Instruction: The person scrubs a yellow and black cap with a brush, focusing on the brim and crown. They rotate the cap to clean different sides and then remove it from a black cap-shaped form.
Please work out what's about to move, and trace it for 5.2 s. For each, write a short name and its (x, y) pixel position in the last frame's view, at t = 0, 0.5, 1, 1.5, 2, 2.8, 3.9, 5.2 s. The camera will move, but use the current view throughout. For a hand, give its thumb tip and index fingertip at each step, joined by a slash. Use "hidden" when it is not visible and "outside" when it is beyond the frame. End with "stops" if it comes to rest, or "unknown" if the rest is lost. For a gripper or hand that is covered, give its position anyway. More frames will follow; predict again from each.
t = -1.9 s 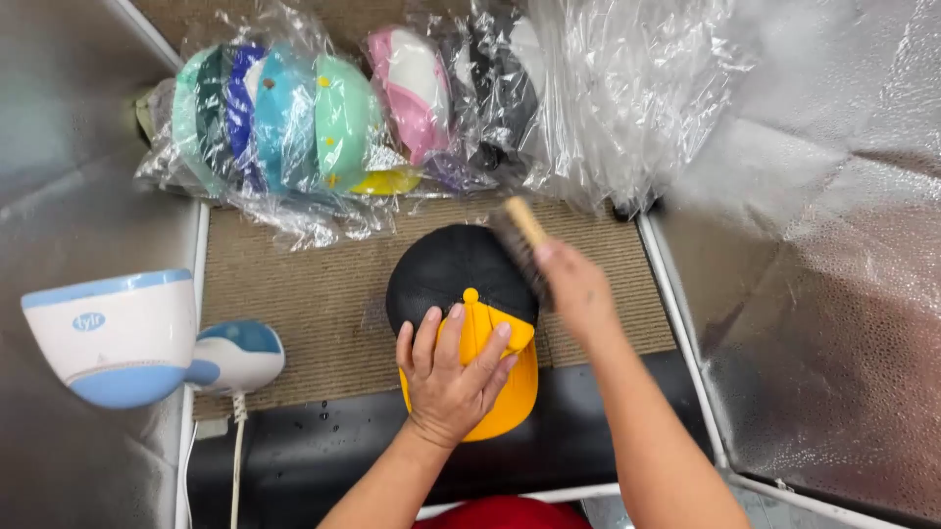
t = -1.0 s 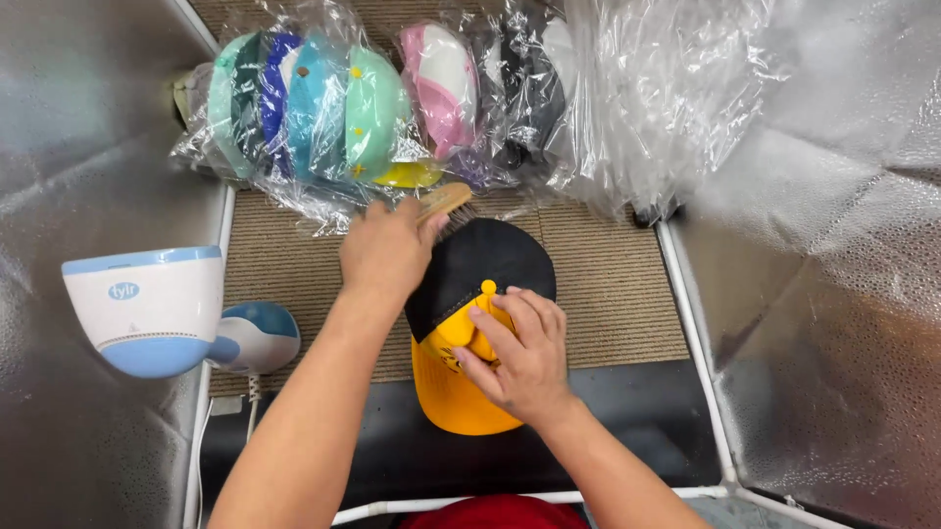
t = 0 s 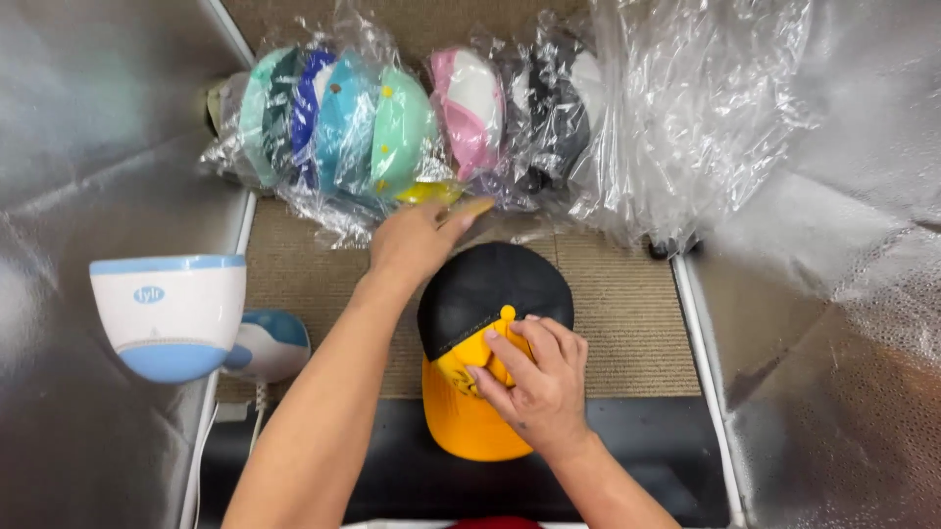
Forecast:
wooden scrub brush: (463, 216) (468, 270) (485, 244) (533, 247) (460, 215) (462, 234) (400, 305) (461, 225)
left hand: (470, 213)/(447, 211) (468, 299)/(448, 261) (486, 274)/(467, 241) (534, 268)/(524, 233) (465, 215)/(443, 218) (461, 232)/(437, 240) (402, 328)/(388, 304) (458, 226)/(443, 233)

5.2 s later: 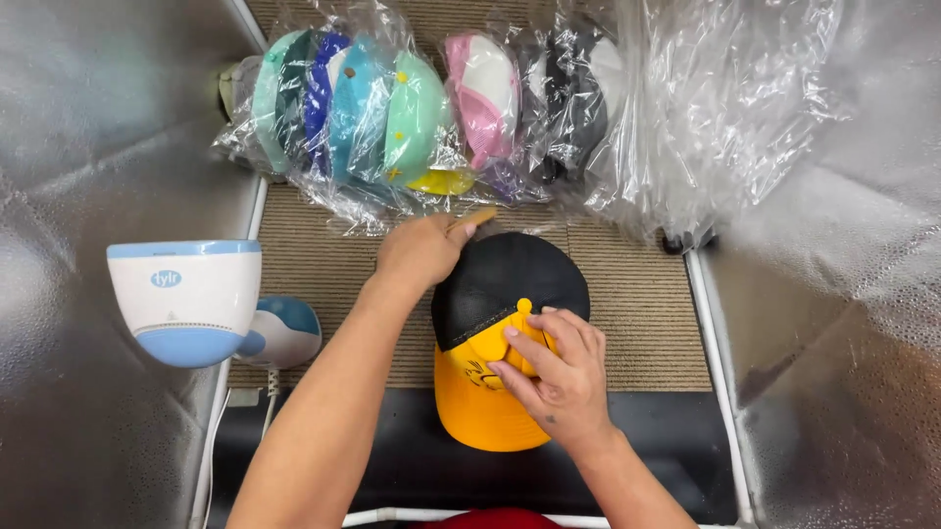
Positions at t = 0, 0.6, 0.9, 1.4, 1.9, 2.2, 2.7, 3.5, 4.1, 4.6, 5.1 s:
wooden scrub brush: (472, 222) (462, 241) (530, 273) (490, 230) (444, 249) (480, 293) (421, 314) (481, 289) (427, 297) (419, 279) (410, 309)
left hand: (470, 223)/(453, 230) (466, 239)/(453, 251) (517, 297)/(523, 258) (508, 225)/(465, 239) (441, 263)/(427, 242) (478, 334)/(470, 280) (426, 331)/(415, 314) (489, 329)/(469, 276) (431, 323)/(411, 297) (423, 305)/(400, 274) (412, 339)/(395, 312)

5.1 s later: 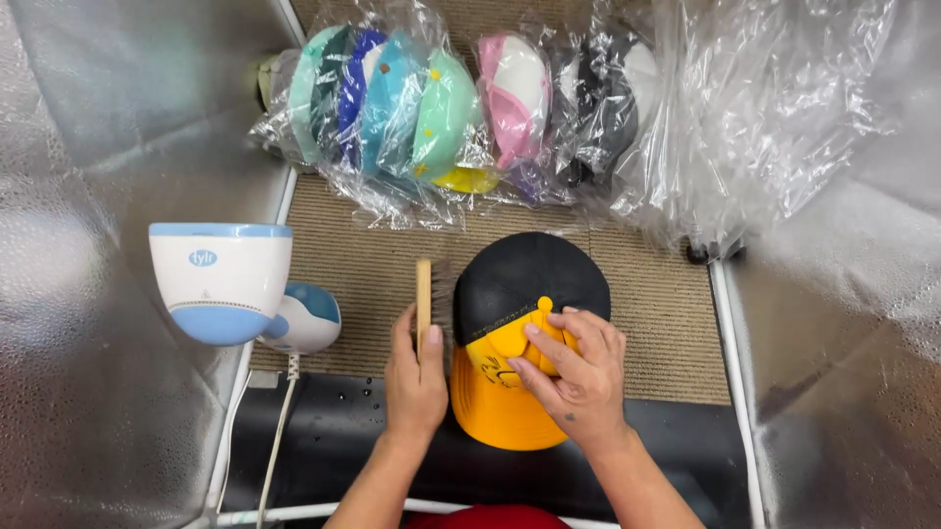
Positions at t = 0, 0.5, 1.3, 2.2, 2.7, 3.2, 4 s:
wooden scrub brush: (431, 303) (436, 301) (594, 299) (500, 233) (546, 218) (580, 282) (553, 239)
left hand: (432, 332)/(416, 305) (441, 312)/(429, 310) (578, 320)/(595, 285) (498, 231)/(473, 230) (546, 222)/(536, 210) (558, 297)/(573, 262) (543, 242)/(543, 221)

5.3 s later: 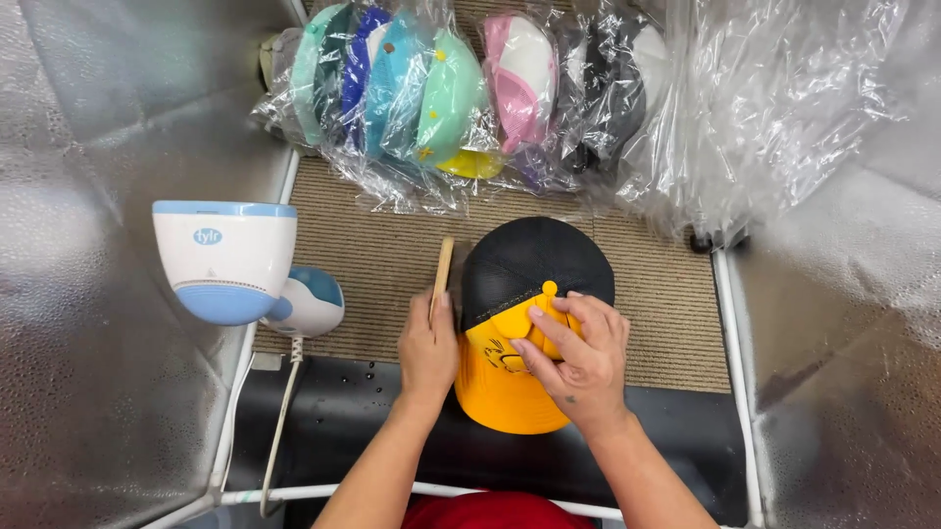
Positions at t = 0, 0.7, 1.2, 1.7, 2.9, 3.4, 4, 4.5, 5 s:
wooden scrub brush: (443, 279) (471, 279) (567, 229) (555, 230) (587, 322) (584, 341) (638, 311) (670, 330) (657, 350)
left hand: (444, 297)/(441, 293) (465, 321)/(451, 285) (548, 342)/(531, 297) (545, 347)/(530, 302) (544, 240)/(541, 217) (540, 241)/(541, 218) (593, 296)/(591, 265) (589, 328)/(594, 275) (593, 299)/(594, 279)
right hand: (519, 339)/(532, 311) (543, 345)/(586, 270) (585, 239)/(590, 219) (574, 235)/(579, 214) (590, 367)/(608, 325) (588, 380)/(603, 340) (638, 317)/(651, 291) (656, 358)/(693, 325) (649, 384)/(684, 346)

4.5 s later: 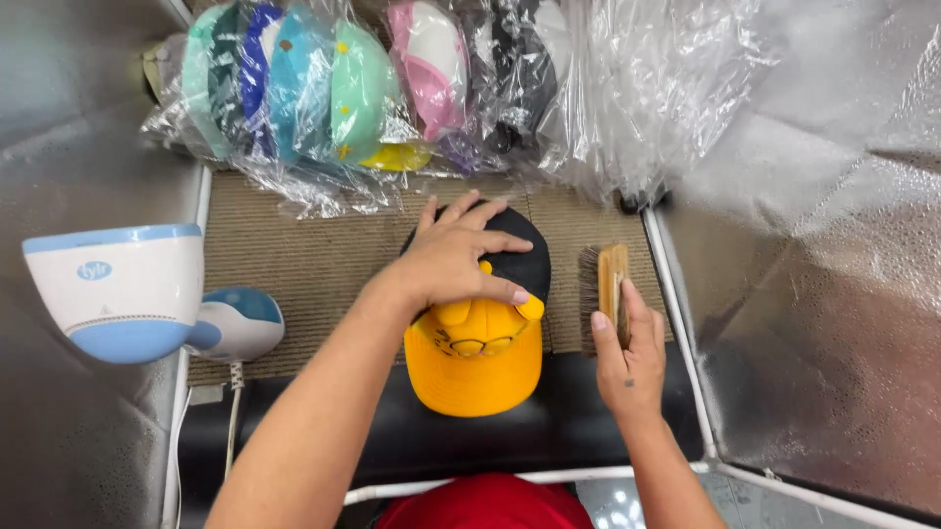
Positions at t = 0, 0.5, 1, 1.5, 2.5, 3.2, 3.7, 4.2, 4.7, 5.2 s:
wooden scrub brush: (607, 292) (597, 313) (539, 321) (535, 317) (579, 280) (607, 273) (551, 296) (567, 304) (552, 249) (542, 271)
left hand: (527, 302)/(527, 250) (528, 273)/(529, 253) (522, 267)/(530, 255) (522, 268)/(529, 250) (526, 265)/(529, 229) (530, 285)/(536, 273) (510, 322)/(504, 312) (514, 330)/(520, 311) (511, 332)/(517, 312) (447, 279)/(447, 277)
right hand: (598, 321)/(627, 283) (594, 347)/(621, 305) (546, 363)/(550, 324) (541, 365)/(546, 336) (572, 315)/(588, 282) (614, 290)/(628, 254) (556, 336)/(569, 293) (574, 310)/(585, 292) (568, 249)/(569, 228) (555, 312)/(568, 267)

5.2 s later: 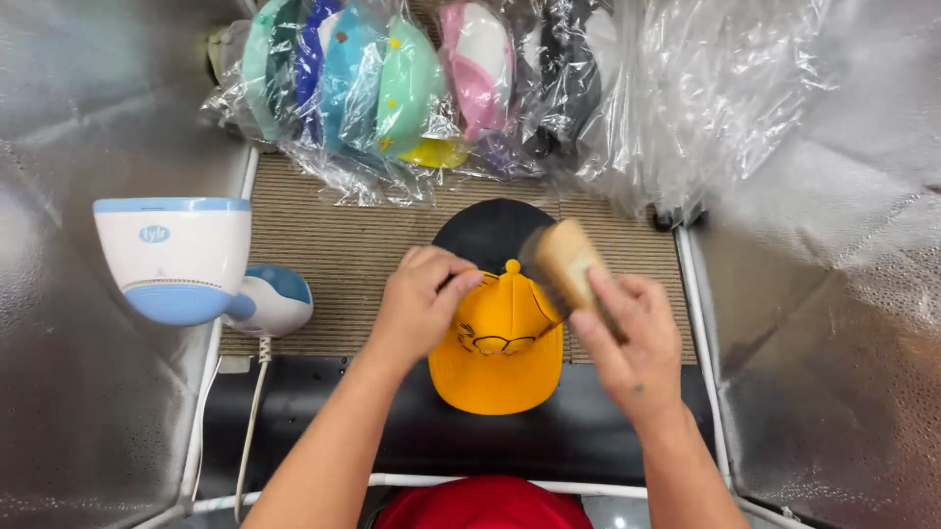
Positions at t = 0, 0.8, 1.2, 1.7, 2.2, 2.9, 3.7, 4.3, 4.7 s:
wooden scrub brush: (572, 276) (488, 292) (459, 341) (499, 314) (471, 306) (441, 334) (533, 317) (422, 303) (425, 334)
left hand: (476, 275)/(476, 274) (466, 258)/(471, 259) (474, 263)/(459, 249) (473, 260)/(447, 247) (470, 260)/(455, 243) (432, 377)/(411, 312) (527, 333)/(539, 301) (426, 326)/(393, 297) (422, 351)/(417, 325)
right hand: (581, 318)/(598, 275) (505, 340)/(498, 304) (473, 379)/(460, 347) (518, 365)/(515, 331) (488, 342)/(489, 308) (488, 302)/(475, 289) (506, 225)/(493, 214) (494, 226)/(490, 223) (495, 225)/(494, 220)

